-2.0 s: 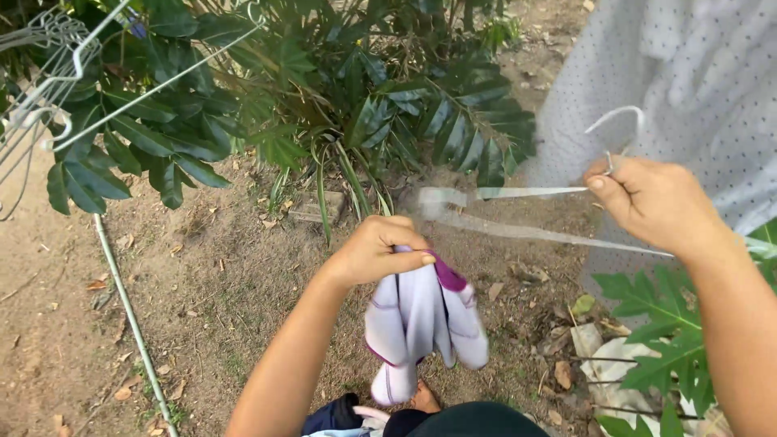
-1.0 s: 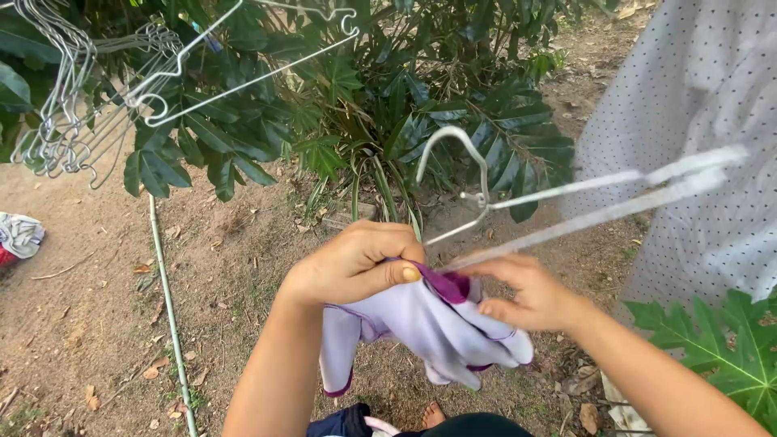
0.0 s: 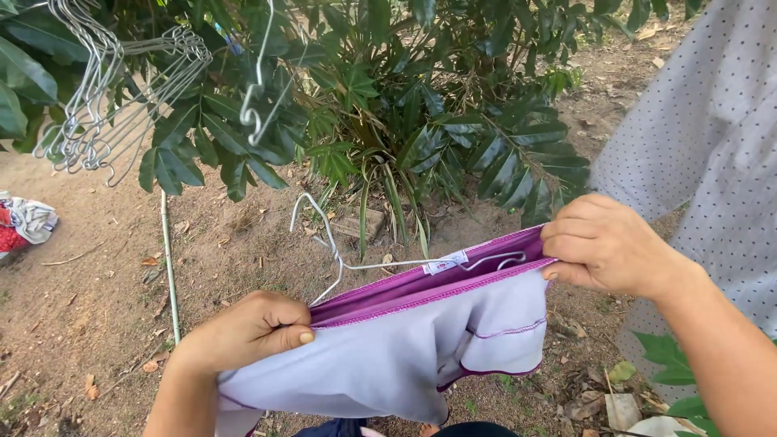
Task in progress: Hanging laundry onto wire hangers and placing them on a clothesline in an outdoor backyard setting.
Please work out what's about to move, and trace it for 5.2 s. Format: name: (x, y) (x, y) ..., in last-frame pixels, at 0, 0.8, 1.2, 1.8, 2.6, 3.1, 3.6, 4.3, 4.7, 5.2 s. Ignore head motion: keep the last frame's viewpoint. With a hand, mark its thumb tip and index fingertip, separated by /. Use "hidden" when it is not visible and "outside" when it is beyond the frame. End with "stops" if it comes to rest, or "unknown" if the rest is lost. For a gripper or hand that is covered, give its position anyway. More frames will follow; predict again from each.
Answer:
lavender T-shirt with purple trim: (395, 346) (460, 340) (511, 312) (456, 285) (474, 300) (480, 309) (580, 294) (679, 88) (647, 132) (593, 109)
wire hanger: (352, 269) (481, 271) (472, 247) (477, 216) (413, 195) (465, 188) (554, 135) outside outside outside
left hand: (313, 335)/(295, 336) (424, 322)/(407, 312) (449, 361)/(445, 328) (378, 252)/(366, 252) (339, 248)/(327, 254) (374, 221)/(357, 223) (401, 158)/(401, 167) (346, 275)/(350, 267) (284, 325)/(291, 321) (290, 333)/(296, 331)
right hand: (540, 276)/(548, 250) (505, 244)/(476, 217) (469, 197)/(468, 221) (538, 209)/(539, 167) (659, 217)/(650, 204) (668, 311)/(628, 278) outside outside outside (672, 114)/(689, 101)

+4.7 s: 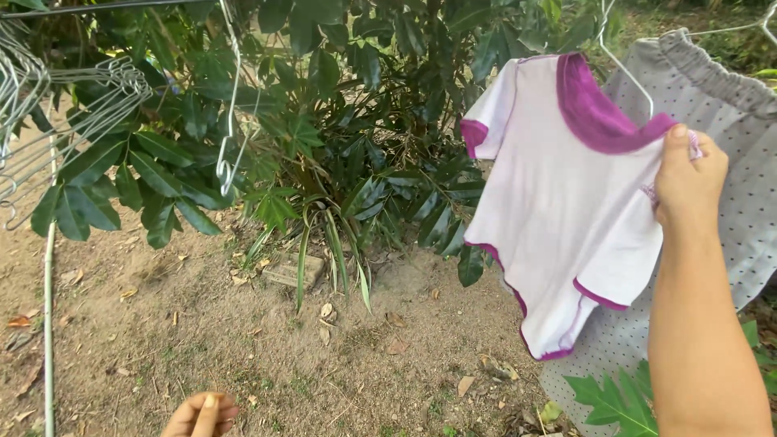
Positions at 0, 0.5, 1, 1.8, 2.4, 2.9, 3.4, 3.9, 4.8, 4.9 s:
lavender T-shirt with purple trim: (571, 200) (541, 182) (470, 326) stops
wire hanger: (611, 55) (600, 69) hidden hidden hidden hidden hidden hidden hidden hidden
left hand: (216, 398)/(224, 392) (222, 408)/(229, 404) outside outside outside outside outside outside outside outside
right hand: (677, 127)/(665, 135) (598, 191)/(609, 182) (319, 362)/(310, 345) outside outside outside outside outside outside outside

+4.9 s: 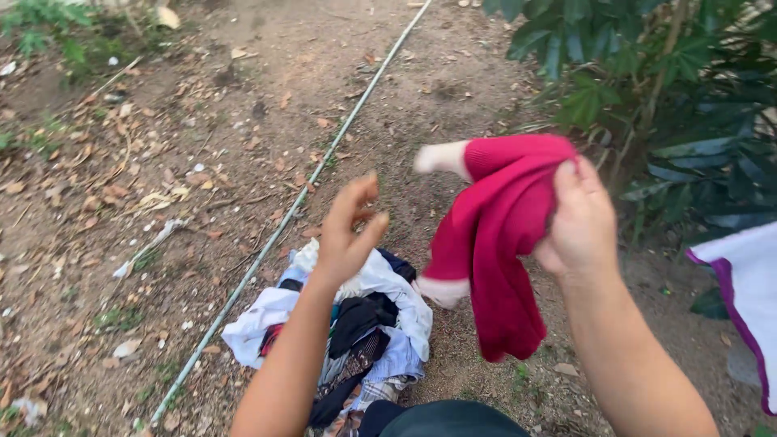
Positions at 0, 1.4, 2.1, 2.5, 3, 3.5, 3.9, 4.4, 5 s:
red polo shirt with cream collar: (498, 237) (451, 293) (518, 353) (472, 330) (475, 262) (490, 260) (439, 301) (434, 325) (504, 288)
left hand: (387, 224)/(376, 182) (407, 226)/(408, 244) outside (451, 248)/(442, 254) (431, 250)/(427, 243) (471, 291)/(465, 255) (452, 270)/(454, 279) (455, 271)/(478, 285) (473, 365)/(492, 322)
right hand: (562, 159)/(536, 145) (515, 266)/(520, 266) (473, 292)/(465, 281) (486, 303)/(476, 294) (553, 270)/(535, 231) (512, 295)/(515, 226) (514, 288)/(516, 242) (437, 331)/(424, 322) (584, 266)/(589, 249)

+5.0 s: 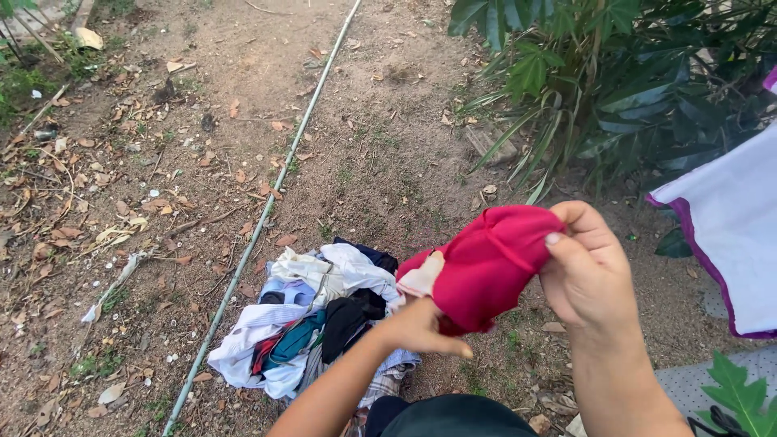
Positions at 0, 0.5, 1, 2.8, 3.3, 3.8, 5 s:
red polo shirt with cream collar: (480, 269) (508, 308) (413, 301) hidden hidden hidden (480, 259)
wire hanger: hidden hidden hidden outside outside outside (433, 115)
left hand: (462, 350)/(475, 304) (445, 329)/(453, 332) (406, 268)/(409, 308) unknown
right hand: (551, 237)/(553, 220) (588, 222)/(599, 211) (450, 311)/(430, 299) outside outside outside (442, 173)/(459, 163)

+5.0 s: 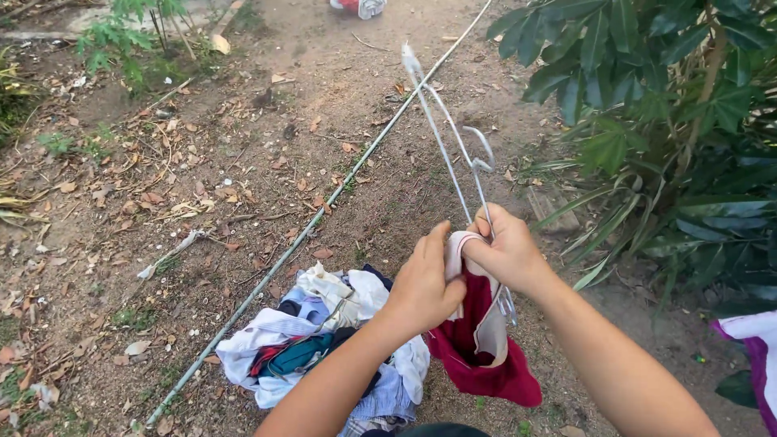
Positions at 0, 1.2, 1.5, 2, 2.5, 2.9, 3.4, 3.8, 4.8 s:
red polo shirt with cream collar: (480, 340) (364, 290) (432, 308) (361, 316) (358, 343) (337, 313) (307, 323) (352, 359) (376, 336)
wire hanger: (467, 182) (443, 263) (450, 256) (470, 254) (440, 268) (327, 246) (359, 254) (358, 292) (356, 274)
left hand: (464, 277)/(441, 224) (406, 229)/(408, 241) (424, 246)/(423, 230) (435, 253)/(440, 243) (396, 263)/(401, 243) (267, 261)/(273, 254) (334, 262)/(336, 260) (342, 292)/(346, 285) (339, 297)/(343, 283)
right hand: (464, 239)/(484, 235) (472, 273)/(472, 262) (476, 262)/(482, 251) (412, 316)/(405, 301) (387, 306)/(378, 285) (443, 293)/(451, 287) (353, 344)/(354, 328) (386, 306)/(379, 295) (481, 324)/(478, 317)

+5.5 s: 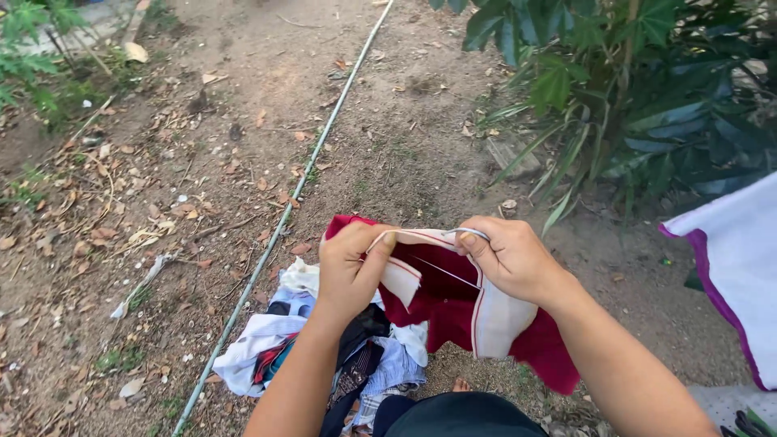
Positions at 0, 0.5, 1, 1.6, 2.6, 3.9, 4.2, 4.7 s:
red polo shirt with cream collar: (467, 303) (479, 291) (413, 266) (432, 273) outside outside outside outside
wire hanger: (452, 249) (500, 232) (417, 215) (410, 209) outside outside outside hidden
grey polka-dot pants: (734, 407) (734, 407) (734, 407) (734, 407) (734, 407) outside outside outside
left hand: (394, 240)/(400, 231) (440, 241)/(437, 214) (375, 219)/(373, 216) (387, 220)/(386, 229) (507, 224)/(510, 215) outside outside unknown
right hand: (462, 236)/(460, 237) (507, 213)/(497, 231) (526, 244)/(525, 224) (547, 296)/(543, 303) outside outside outside unknown

